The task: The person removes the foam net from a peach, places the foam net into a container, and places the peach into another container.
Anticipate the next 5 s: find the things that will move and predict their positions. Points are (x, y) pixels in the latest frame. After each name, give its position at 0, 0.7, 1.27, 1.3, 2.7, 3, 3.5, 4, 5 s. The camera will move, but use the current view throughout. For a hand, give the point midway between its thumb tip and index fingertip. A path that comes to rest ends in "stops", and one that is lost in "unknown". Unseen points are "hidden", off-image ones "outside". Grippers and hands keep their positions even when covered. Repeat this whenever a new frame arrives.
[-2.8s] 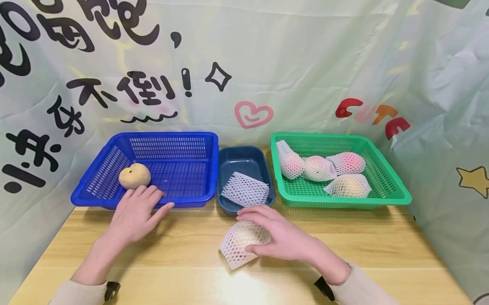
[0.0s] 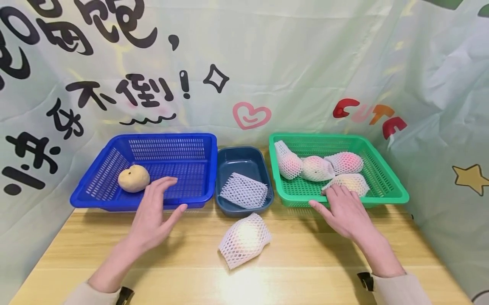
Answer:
pale yellow peach: (247, 237) (247, 237) (249, 238) (249, 238) (251, 226) (252, 208) (250, 184) (245, 178) (247, 177)
white foam net: (244, 241) (244, 241) (248, 240) (248, 240) (254, 226) (256, 208) (254, 183) (247, 176) (246, 178)
left hand: (184, 193) (235, 223) (254, 237) (254, 237) (259, 228) (260, 211) (257, 188) (251, 179) (252, 181)
right hand: (322, 199) (322, 200) (322, 200) (322, 200) (322, 199) (322, 197) (324, 189) (316, 169) (248, 168)

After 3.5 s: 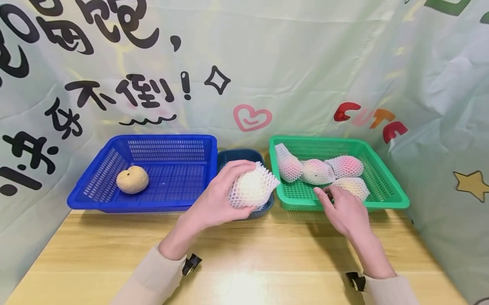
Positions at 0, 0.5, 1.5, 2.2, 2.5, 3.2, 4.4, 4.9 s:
pale yellow peach: (251, 187) (246, 181) (247, 180) (257, 168) (268, 162) (266, 161) (247, 173) (240, 173)
white foam net: (255, 186) (248, 179) (247, 180) (250, 173) (260, 163) (258, 163) (240, 177) (238, 175)
left hand: (258, 191) (252, 182) (253, 184) (250, 173) (229, 163) (243, 172) (246, 181) (245, 177)
right hand: (324, 193) (317, 172) (249, 170) (265, 163) (276, 156) (276, 156) (252, 167) (255, 167)

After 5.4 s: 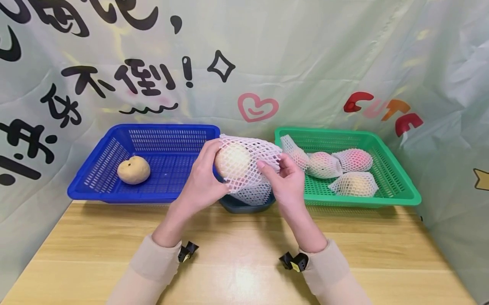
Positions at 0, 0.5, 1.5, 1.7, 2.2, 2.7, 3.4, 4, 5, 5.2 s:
pale yellow peach: (232, 160) (210, 154) (168, 166) (167, 170) stops
white foam net: (250, 164) (247, 167) (239, 185) (245, 183) (247, 188) stops
left hand: (238, 164) (219, 154) (175, 167) (173, 171) (173, 177) (174, 176) (166, 161) (178, 195) stops
right hand: (267, 161) (266, 163) (246, 181) (237, 192) (234, 199) unknown

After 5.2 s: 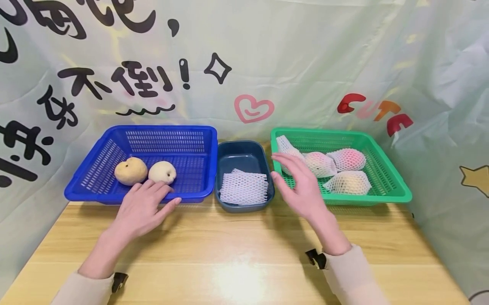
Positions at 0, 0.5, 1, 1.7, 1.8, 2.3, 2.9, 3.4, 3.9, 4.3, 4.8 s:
yellow peach in white foam net: (349, 184) (349, 184) (349, 184) (350, 184) (349, 183) (348, 182) (355, 174) (347, 164) (316, 175) (282, 198) (253, 229)
right hand: (277, 166) (323, 159) (350, 163) (353, 174) (351, 177) (349, 177) (359, 163) (356, 153) (322, 166) (286, 191) (254, 226)

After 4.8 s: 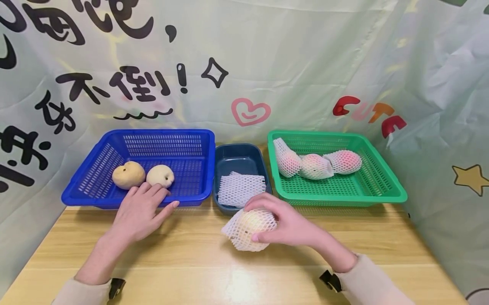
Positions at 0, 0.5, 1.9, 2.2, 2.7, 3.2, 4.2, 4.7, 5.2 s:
left hand: (175, 202) (175, 202) (175, 201) (175, 202) (174, 202) (174, 202) (205, 205) (237, 223) (248, 224)
right hand: (252, 227) (248, 236) (264, 215) (291, 194) (325, 192) (326, 199) stops

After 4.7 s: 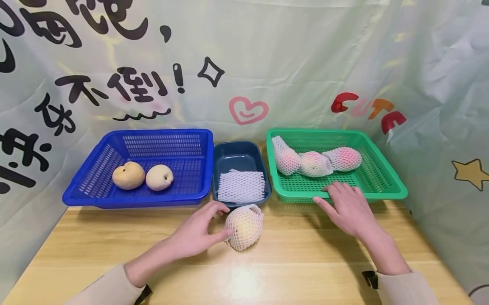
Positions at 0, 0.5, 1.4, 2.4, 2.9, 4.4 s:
yellow peach in white foam net: (244, 228) (245, 226) (245, 231) (248, 184) (244, 172) (253, 161)
left hand: (235, 222) (246, 222) (248, 226) (252, 185) (247, 175) (232, 158)
right hand: (325, 197) (325, 197) (324, 197) (323, 197) (321, 185) (267, 155)

